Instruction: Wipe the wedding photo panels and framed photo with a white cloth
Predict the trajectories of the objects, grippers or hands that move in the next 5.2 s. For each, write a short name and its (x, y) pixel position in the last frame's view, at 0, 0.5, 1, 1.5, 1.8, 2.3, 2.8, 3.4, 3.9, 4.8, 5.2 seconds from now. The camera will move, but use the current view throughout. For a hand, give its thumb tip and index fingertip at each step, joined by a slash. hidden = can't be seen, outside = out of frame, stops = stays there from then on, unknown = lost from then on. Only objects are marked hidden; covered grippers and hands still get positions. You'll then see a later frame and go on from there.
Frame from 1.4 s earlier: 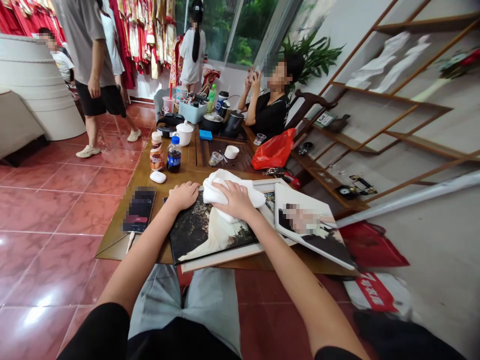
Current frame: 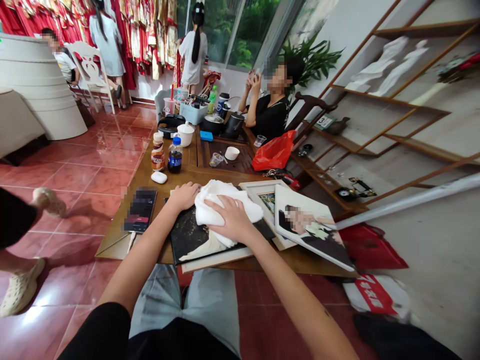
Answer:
white cloth: (223, 207) (214, 233) (234, 224) (227, 219) (216, 221) (236, 212) (236, 203) (223, 197) (239, 198) (244, 220) (229, 195)
right hand: (208, 224)/(204, 202) (192, 269)/(187, 232) (212, 238)/(212, 213) (206, 234)/(206, 210) (200, 239)/(197, 213) (214, 222)/(215, 201) (215, 213)/(217, 193) (205, 210)/(205, 190) (221, 206)/(223, 188) (223, 232)/(224, 210) (210, 205)/(213, 187)

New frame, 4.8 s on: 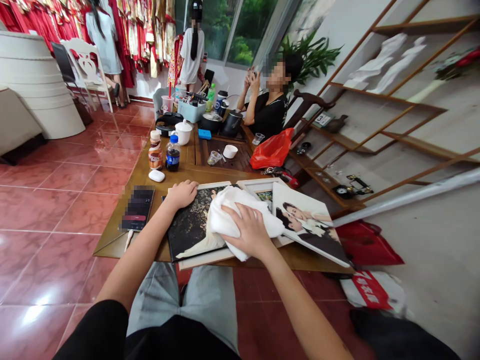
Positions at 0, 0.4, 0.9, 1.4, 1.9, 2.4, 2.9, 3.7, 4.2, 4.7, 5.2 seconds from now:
white cloth: (241, 218) (227, 193) (221, 198) (216, 224) (226, 220) (233, 223) (222, 226) (238, 197) (239, 222) (226, 196) (221, 223)
right hand: (221, 230)/(221, 208) (208, 204)/(211, 185) (205, 216)/(202, 195) (199, 254)/(194, 222) (207, 243)/(206, 215) (209, 242)/(210, 215) (202, 252)/(202, 221) (218, 204)/(222, 187) (217, 238)/(218, 214) (206, 208)/(208, 189) (208, 248)/(202, 219)

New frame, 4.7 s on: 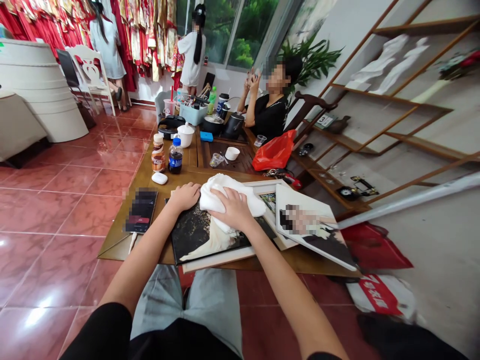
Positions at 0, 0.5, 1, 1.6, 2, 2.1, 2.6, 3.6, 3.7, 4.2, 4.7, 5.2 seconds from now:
white cloth: (229, 198) (224, 226) (236, 213) (229, 225) (254, 220) (241, 223) (213, 228) (208, 225) (209, 224) (253, 215) (314, 193) (310, 211)
right hand: (209, 210)/(211, 191) (212, 251)/(205, 222) (214, 228)/(214, 206) (210, 248)/(208, 220) (230, 229)/(233, 210) (217, 236)/(220, 214) (190, 255)/(191, 223) (182, 250)/(182, 219) (185, 248)/(186, 218) (228, 224)/(232, 204) (287, 205)/(310, 188) (289, 215)/(300, 203)

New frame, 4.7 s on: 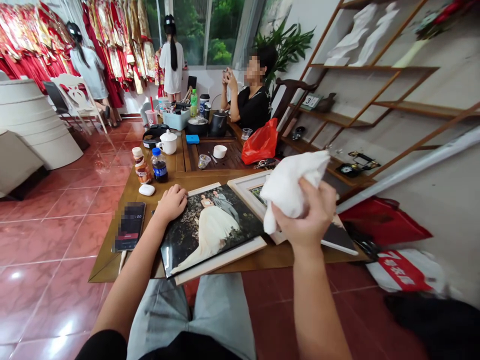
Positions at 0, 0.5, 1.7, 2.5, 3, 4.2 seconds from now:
white cloth: (291, 185) (295, 202) (301, 208) stops
dark wedding photo panel with white back: (209, 227) (210, 228) (213, 222) (249, 222) (213, 227) (208, 226)
left hand: (186, 196)/(188, 197) (187, 198)/(187, 202) (187, 190)/(186, 195) (170, 188)/(174, 190) (169, 228)/(183, 225) (179, 217)/(188, 209)
right hand: (268, 201)/(288, 180) (276, 209)/(286, 195) (223, 242)/(225, 238) (260, 218)/(247, 203) (238, 216)/(221, 212) (235, 215)/(214, 214)

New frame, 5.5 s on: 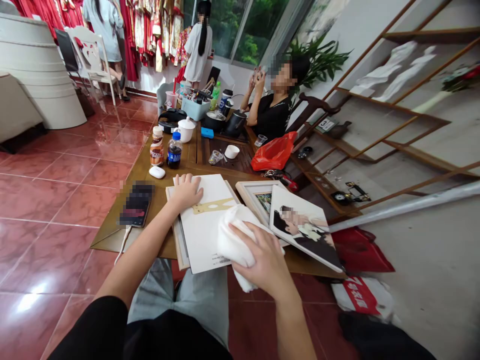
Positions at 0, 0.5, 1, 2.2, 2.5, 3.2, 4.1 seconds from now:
white cloth: (244, 240) (239, 242) (201, 247) (241, 239) (233, 241) (241, 236) (236, 233)
right hand: (234, 255)/(232, 226) (218, 251)/(221, 219) (168, 283)/(167, 233) (216, 243)/(221, 217) (207, 244)/(213, 217) (218, 238)/(225, 216) (212, 222)/(225, 208)

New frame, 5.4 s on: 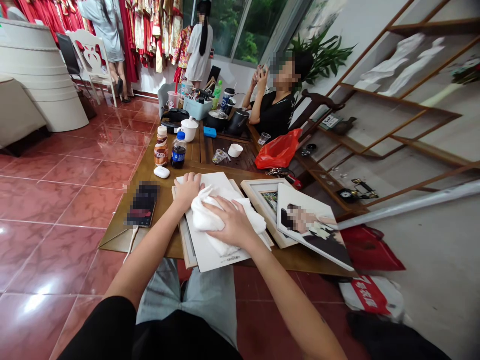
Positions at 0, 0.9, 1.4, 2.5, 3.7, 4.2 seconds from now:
white cloth: (223, 217) (223, 185) (234, 209) (224, 238) (255, 236) (215, 240)
right hand: (205, 230)/(202, 204) (205, 186)/(208, 173) (220, 219)/(215, 201) (208, 266)/(202, 232) (234, 246)/(238, 224) (194, 278)/(192, 238)

